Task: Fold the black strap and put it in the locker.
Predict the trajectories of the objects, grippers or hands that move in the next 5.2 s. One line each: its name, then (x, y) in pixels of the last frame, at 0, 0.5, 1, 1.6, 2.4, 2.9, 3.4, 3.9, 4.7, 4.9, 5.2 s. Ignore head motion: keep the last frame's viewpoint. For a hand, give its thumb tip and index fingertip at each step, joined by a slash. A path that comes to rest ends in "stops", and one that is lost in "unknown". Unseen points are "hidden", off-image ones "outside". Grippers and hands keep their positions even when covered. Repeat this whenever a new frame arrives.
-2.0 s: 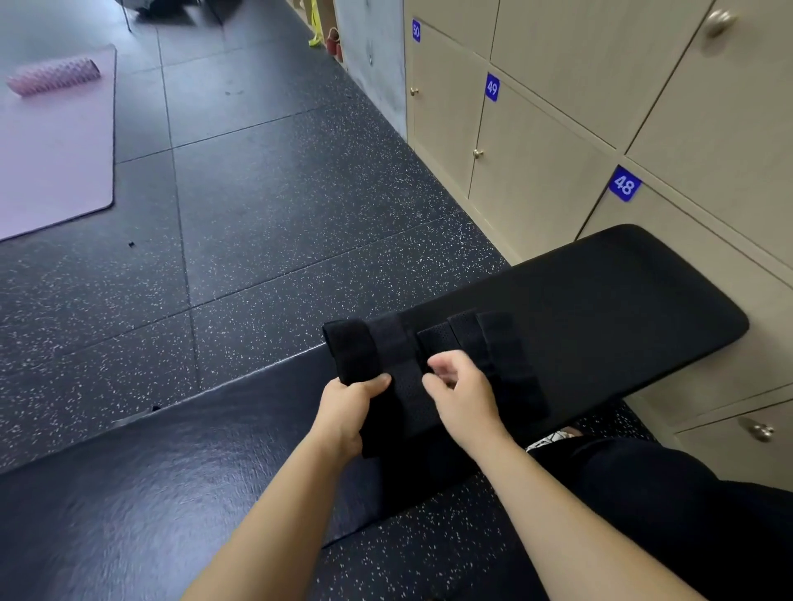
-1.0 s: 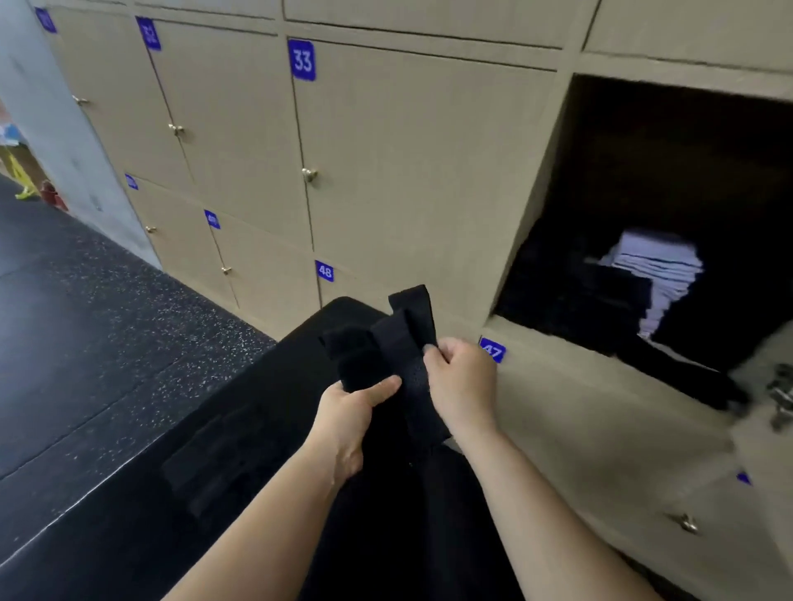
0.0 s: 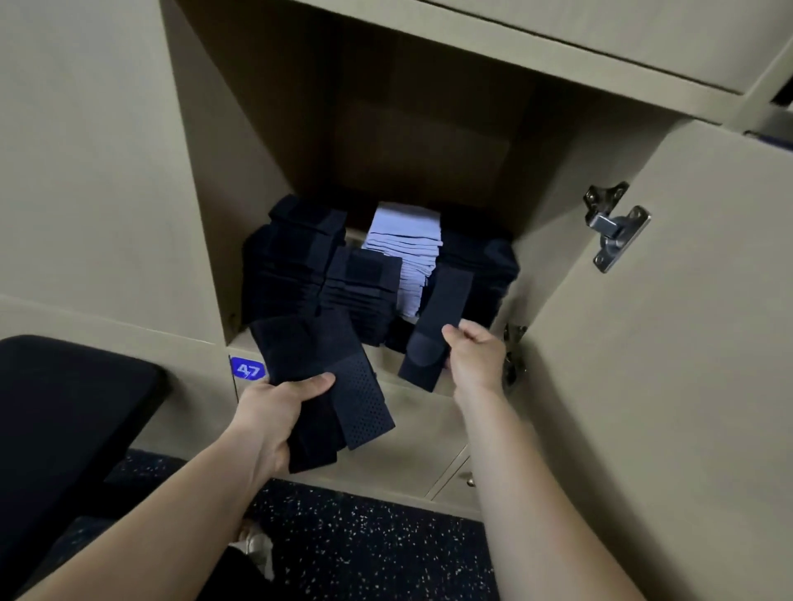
black strap with round patch: (436, 328) (443, 301) (424, 339) (427, 341) (423, 346) (423, 346) hidden hidden hidden hidden hidden
black strap with dotted texture: (353, 378) (349, 374) (341, 385) (350, 383) (362, 391) (447, 318) (423, 317) (425, 337) (429, 339) (428, 340) (423, 340)
folded black strap: (297, 369) (301, 368) (294, 378) (299, 379) (286, 394) (318, 390) (331, 380) (338, 380) stops
left hand: (337, 378)/(327, 373) (335, 376)/(324, 369) (328, 387)/(318, 380) (336, 388)/(327, 380) (325, 396)/(320, 379) (314, 360)/(336, 362) (315, 350)/(347, 366) (321, 351)/(352, 367) (325, 350)/(353, 366) (324, 351)/(352, 366) (321, 349)/(345, 359)
right hand: (448, 329)/(450, 336) (473, 307)/(460, 298) (438, 359)/(434, 360) (437, 366)/(432, 356) (371, 384)/(363, 385) (459, 311)/(463, 311) (451, 340)/(445, 337) (445, 366)/(441, 364) (409, 343)/(410, 318) (409, 347)/(408, 320) (413, 333)/(415, 306)

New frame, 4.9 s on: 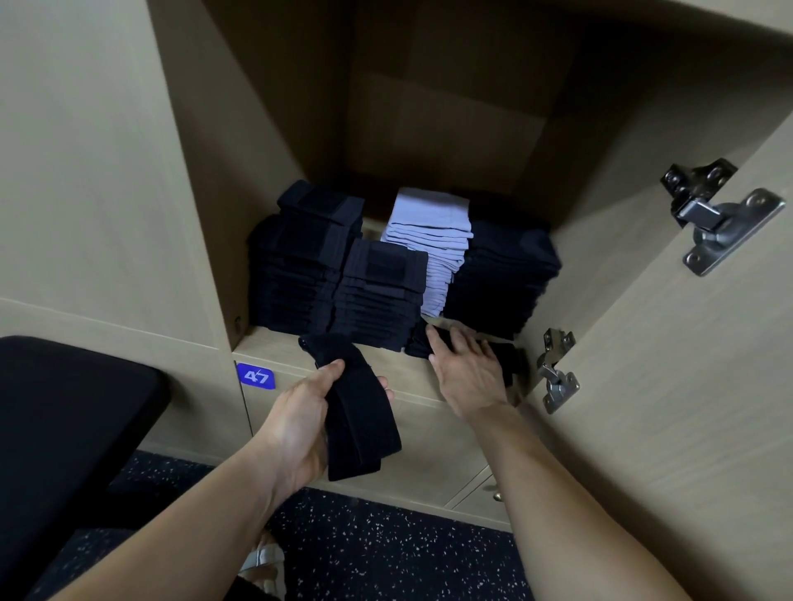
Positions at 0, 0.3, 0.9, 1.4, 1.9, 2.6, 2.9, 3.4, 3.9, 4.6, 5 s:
folded black strap: (363, 399) (352, 411) (261, 584) (380, 525) (491, 310) (458, 337) (459, 343) (461, 342) (484, 379) stops
folded black strap: hidden hidden (241, 475) (297, 456) (317, 426) (335, 415) (342, 416) (353, 419) (355, 422) (488, 339) (486, 285)
left hand: (343, 363)/(374, 380) (340, 362)/(367, 373) (313, 385)/(316, 391) (350, 412)/(347, 393) (361, 395)/(352, 377) (362, 401)/(360, 388) (366, 401)/(366, 388) (360, 383)/(371, 386) (356, 377)/(369, 381) (312, 390)/(307, 376) (350, 387)/(339, 353)
right hand: (435, 352)/(432, 322) (441, 338)/(443, 307) (351, 403)/(343, 419) (383, 396)/(382, 391) (504, 318)/(495, 312) (475, 359)/(455, 350) (474, 368)/(454, 349) (447, 360)/(445, 336) (402, 367)/(392, 380) (495, 334)/(497, 347) (526, 306)/(519, 291)

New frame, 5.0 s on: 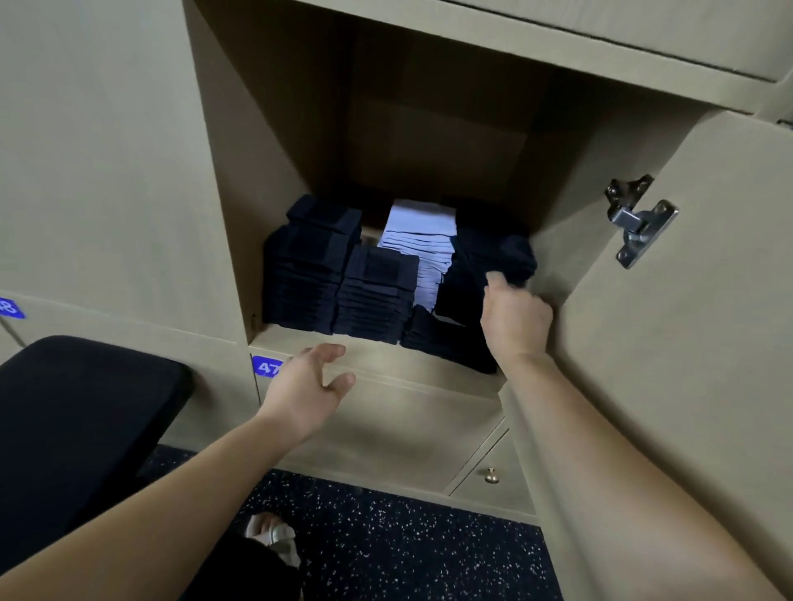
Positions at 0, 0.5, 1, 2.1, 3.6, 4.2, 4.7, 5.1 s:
folded black strap: (466, 283) (445, 322) (447, 326) (453, 338) hidden hidden hidden hidden
left hand: (351, 369)/(341, 342) (397, 373)/(395, 339) (411, 374)/(410, 322) (290, 389)/(299, 330) outside outside outside outside
right hand: (502, 300)/(496, 288) (472, 336)/(464, 331) (450, 346)/(459, 338) (382, 358)/(392, 335) outside outside outside outside

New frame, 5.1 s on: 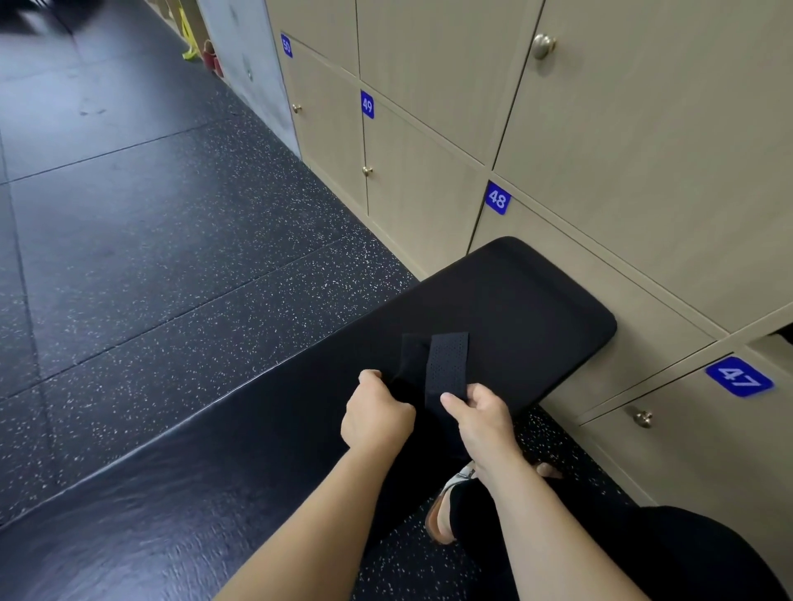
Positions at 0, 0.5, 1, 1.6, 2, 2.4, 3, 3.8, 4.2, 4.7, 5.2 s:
folded black strap: (446, 375) (520, 364) outside outside outside outside outside outside hidden hidden hidden
folded black strap: (406, 372) (427, 364) (774, 470) outside outside outside outside outside outside outside outside
folded black strap: (418, 375) (436, 376) outside outside outside outside outside outside outside outside outside
left hand: (403, 406)/(385, 379) (442, 377)/(438, 365) (763, 443)/(739, 400) outside outside outside outside outside outside outside outside
right hand: (443, 396)/(446, 401) (516, 373)/(512, 364) outside outside outside outside outside outside outside outside outside

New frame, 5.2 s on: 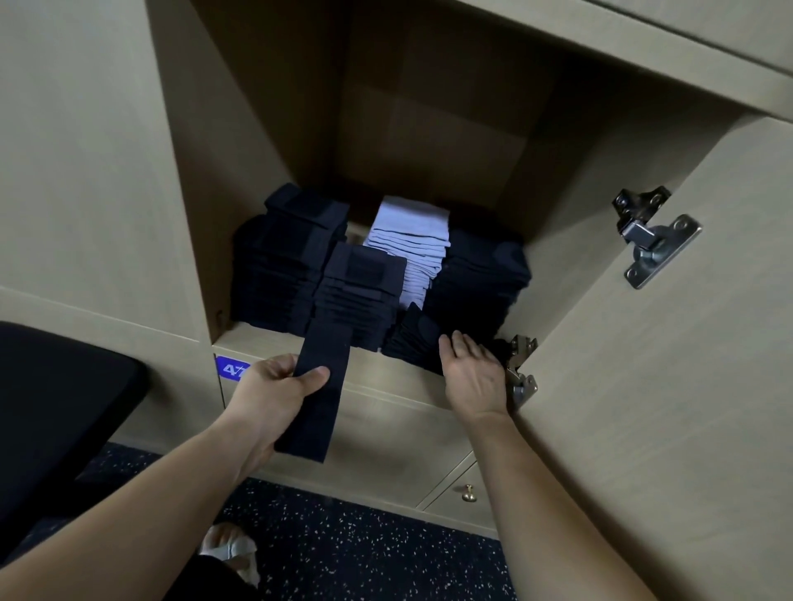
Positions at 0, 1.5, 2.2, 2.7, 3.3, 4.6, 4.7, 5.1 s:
folded black strap: (315, 390) (447, 310) (439, 336) (438, 337) (439, 340) (443, 334) stops
left hand: (327, 368)/(329, 366) (325, 380)/(319, 343) (360, 388)/(359, 347) (382, 384)/(382, 338) (403, 363)/(430, 320) (403, 363)/(431, 328) (398, 361)/(431, 325) (376, 362)/(385, 299)
right hand: (457, 370)/(450, 364) (474, 323)/(465, 318) (445, 354)/(455, 355) (442, 380)/(451, 355) (448, 384)/(462, 350) (451, 383)/(463, 345) (450, 378)/(458, 344) (430, 359)/(451, 324)

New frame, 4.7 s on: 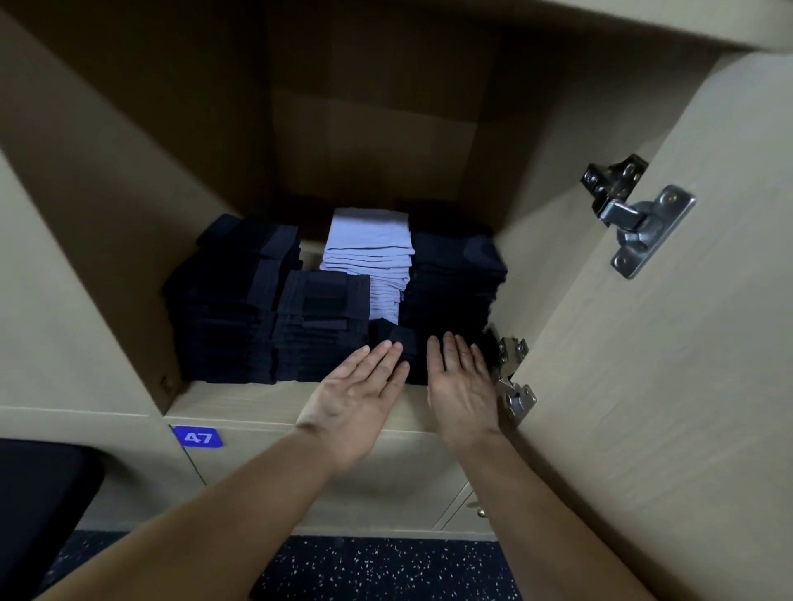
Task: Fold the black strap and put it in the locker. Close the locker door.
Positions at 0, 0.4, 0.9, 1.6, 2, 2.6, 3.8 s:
wooden locker door number 34: (669, 366) (669, 366) (669, 366) (596, 353) (552, 347) (413, 328) (425, 260)
left hand: (379, 393)/(408, 347) (344, 420)/(343, 339) outside unknown
right hand: (440, 395)/(442, 356) (409, 397)/(427, 349) outside unknown

